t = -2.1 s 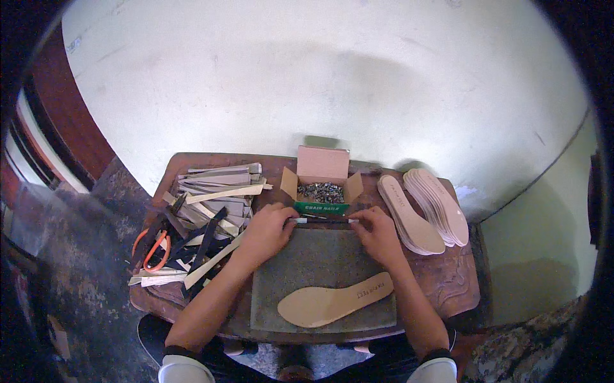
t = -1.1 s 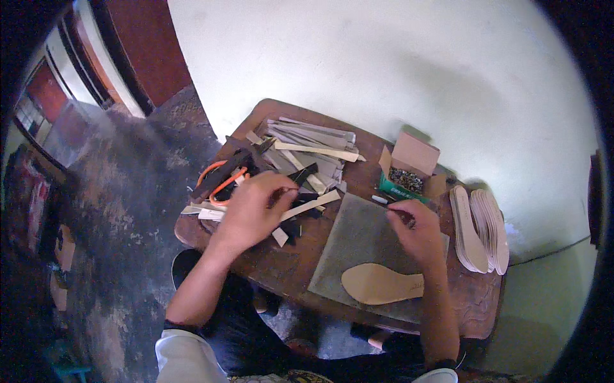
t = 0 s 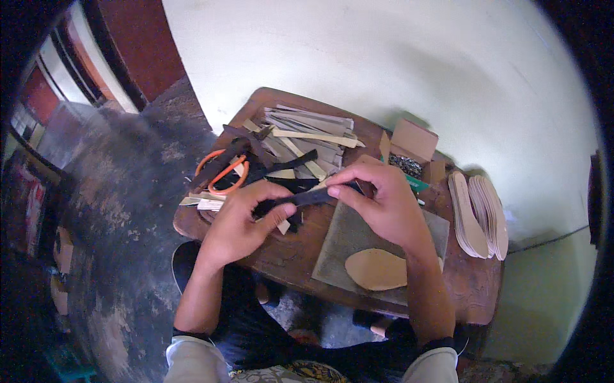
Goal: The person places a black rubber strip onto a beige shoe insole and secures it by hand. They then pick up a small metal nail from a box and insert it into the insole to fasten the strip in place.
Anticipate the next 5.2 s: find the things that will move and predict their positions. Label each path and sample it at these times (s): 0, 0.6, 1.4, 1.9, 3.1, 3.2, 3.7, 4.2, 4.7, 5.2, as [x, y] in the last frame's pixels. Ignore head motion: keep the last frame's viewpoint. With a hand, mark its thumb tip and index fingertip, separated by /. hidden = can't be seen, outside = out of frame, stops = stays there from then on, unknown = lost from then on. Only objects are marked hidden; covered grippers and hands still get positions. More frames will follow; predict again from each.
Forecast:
beige shoe insole: [386, 270] [386, 270] [387, 272] [395, 266] stops
black and cream rubber strip: [312, 196] [405, 259] [426, 260] [447, 213] [407, 200] [408, 200] [410, 199] [399, 196] [391, 193] [394, 193]
left hand: [290, 206]/[285, 202] [371, 254]/[370, 248] [364, 272]/[360, 246] [368, 261]/[370, 235] [371, 257]/[374, 251] [371, 257]/[374, 250] [373, 257]/[374, 251] [367, 256]/[367, 251] stops
right hand: [336, 193]/[336, 183] [400, 267]/[399, 258] [413, 259]/[409, 243] [418, 230]/[415, 222] [385, 237]/[382, 220] [385, 241]/[383, 219] [386, 237]/[384, 214] [412, 201]/[412, 187] [413, 161]/[411, 159] [411, 165]/[412, 162]

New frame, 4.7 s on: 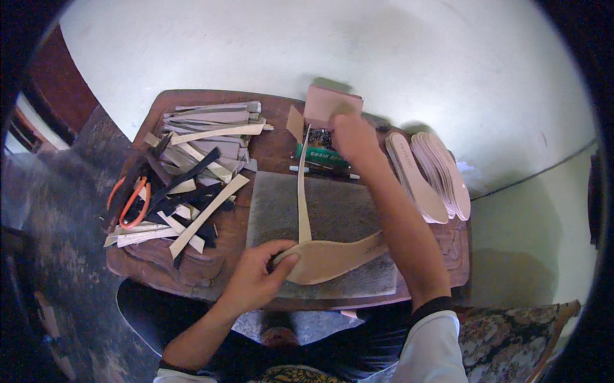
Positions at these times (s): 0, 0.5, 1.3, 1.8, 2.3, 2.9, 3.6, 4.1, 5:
beige shoe insole: [334, 259] [336, 259] [339, 258] [339, 256] [333, 247] [317, 255] stops
black and cream rubber strip: [301, 184] [304, 183] [302, 185] [302, 183] [296, 172] [300, 176] stops
small metal nail: hidden hidden hidden [334, 134] [330, 195] [310, 238] [315, 238] stops
left hand: [298, 258]/[298, 247] [298, 257]/[300, 249] [299, 255]/[299, 247] [299, 252]/[299, 246] [296, 244]/[297, 236] [299, 246]/[299, 237] stops
right hand: [340, 132]/[337, 129] [339, 136]/[340, 132] [333, 143]/[337, 134] [337, 135]/[341, 136] [339, 202]/[334, 193] [321, 248]/[317, 239] [324, 248]/[321, 238] stops

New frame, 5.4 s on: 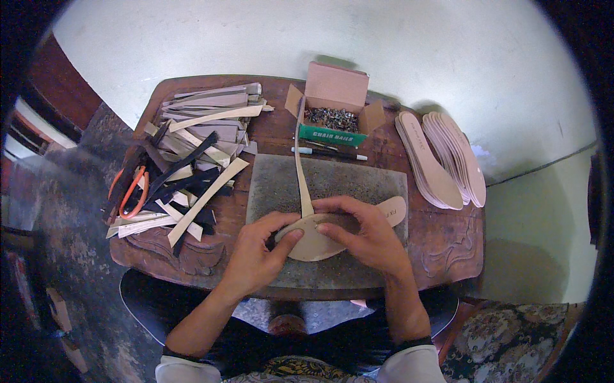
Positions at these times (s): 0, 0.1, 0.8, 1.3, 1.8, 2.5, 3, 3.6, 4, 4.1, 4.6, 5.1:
black and cream rubber strip: [297, 158] [296, 158] [320, 156] [324, 160] [326, 160] [330, 165] [332, 165] [334, 165] [338, 169] [336, 168] [324, 159] [296, 151]
small metal nail: [317, 226] [316, 226] [315, 227] [315, 226] [314, 225] [313, 221] [313, 223] [312, 222] [312, 223] [311, 223] [308, 220] [305, 217]
right hand: [322, 231]/[318, 206] [322, 232]/[317, 205] [321, 230]/[320, 212] [323, 229]/[323, 213] [319, 229]/[323, 214] [320, 227]/[321, 214] [318, 228]/[320, 214] [316, 224]/[323, 214] [317, 227]/[321, 213] [316, 226]/[321, 213] [316, 224]/[318, 211] [324, 205]/[323, 193]

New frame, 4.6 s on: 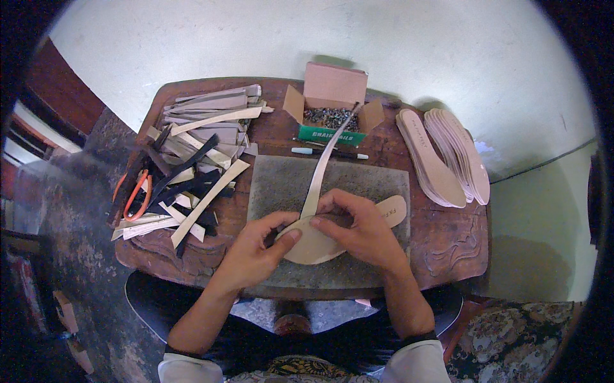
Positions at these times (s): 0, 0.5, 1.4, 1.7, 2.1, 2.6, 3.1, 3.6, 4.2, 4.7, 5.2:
beige shoe insole: [322, 243] [327, 238] [335, 229] [331, 229] [321, 235] [318, 237] stops
black and cream rubber strip: [323, 159] [296, 152] [295, 153] [298, 150] [298, 151] [301, 151] [300, 153] [300, 151] [315, 147] [328, 165] [339, 174]
small metal nail: hidden hidden hidden [356, 110] [308, 206] [305, 212] stops
left hand: [301, 234]/[305, 223] [294, 233]/[295, 223] [287, 230]/[295, 224] [289, 229]/[297, 222] [289, 227]/[297, 219] [290, 228]/[296, 218] [290, 227]/[295, 217] stops
right hand: [317, 223]/[319, 211] [324, 205]/[323, 193] [340, 112]/[347, 110] [350, 115]/[360, 112] [319, 212]/[315, 201] [315, 226]/[311, 214] [315, 226]/[311, 216] [309, 225]/[312, 198] [306, 222]/[313, 194] [306, 223]/[314, 200] [304, 222]/[314, 202]

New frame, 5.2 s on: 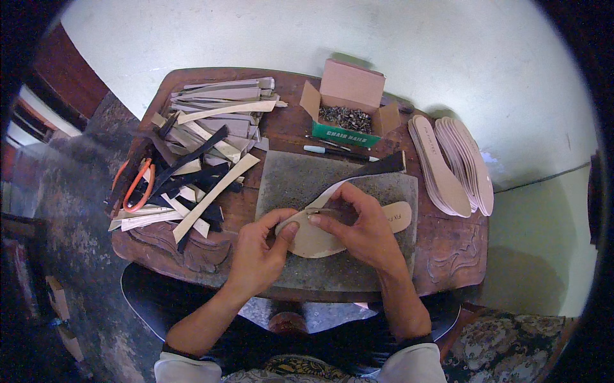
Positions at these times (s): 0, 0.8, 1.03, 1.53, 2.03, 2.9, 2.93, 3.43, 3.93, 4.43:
black and cream rubber strip: [352, 176] [350, 201] [351, 212] [351, 219] [339, 163] [362, 202] [361, 203] [360, 234] [369, 197] [359, 162]
right hand: [314, 223]/[325, 203] [313, 222]/[323, 204] [314, 220]/[321, 206] [320, 232]/[322, 207] [313, 220]/[324, 208] [316, 225]/[322, 212] [316, 225]/[321, 213] [314, 224]/[317, 214] [320, 220]/[324, 206] [316, 222]/[314, 207]

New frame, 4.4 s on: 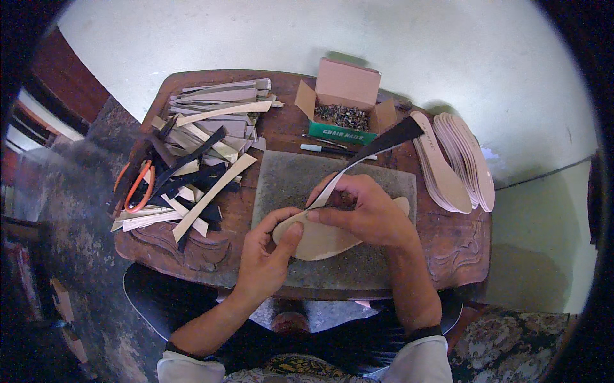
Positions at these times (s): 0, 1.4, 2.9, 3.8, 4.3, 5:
beige shoe insole: [330, 237] [332, 233] [348, 221] stops
black and cream rubber strip: [355, 159] [332, 147] [262, 191] [274, 209] stops
small metal nail: [309, 214] [314, 210] [317, 228] stops
left hand: [301, 226]/[302, 214] [307, 214]/[303, 208] [305, 257]/[309, 242] [287, 224]/[287, 230] [327, 114]/[328, 109] [329, 121]/[332, 118]
right hand: [313, 219]/[311, 205] [318, 213]/[316, 201] [341, 113]/[346, 108] [363, 112]/[362, 108] [362, 116]/[360, 110] [358, 127]/[356, 120]

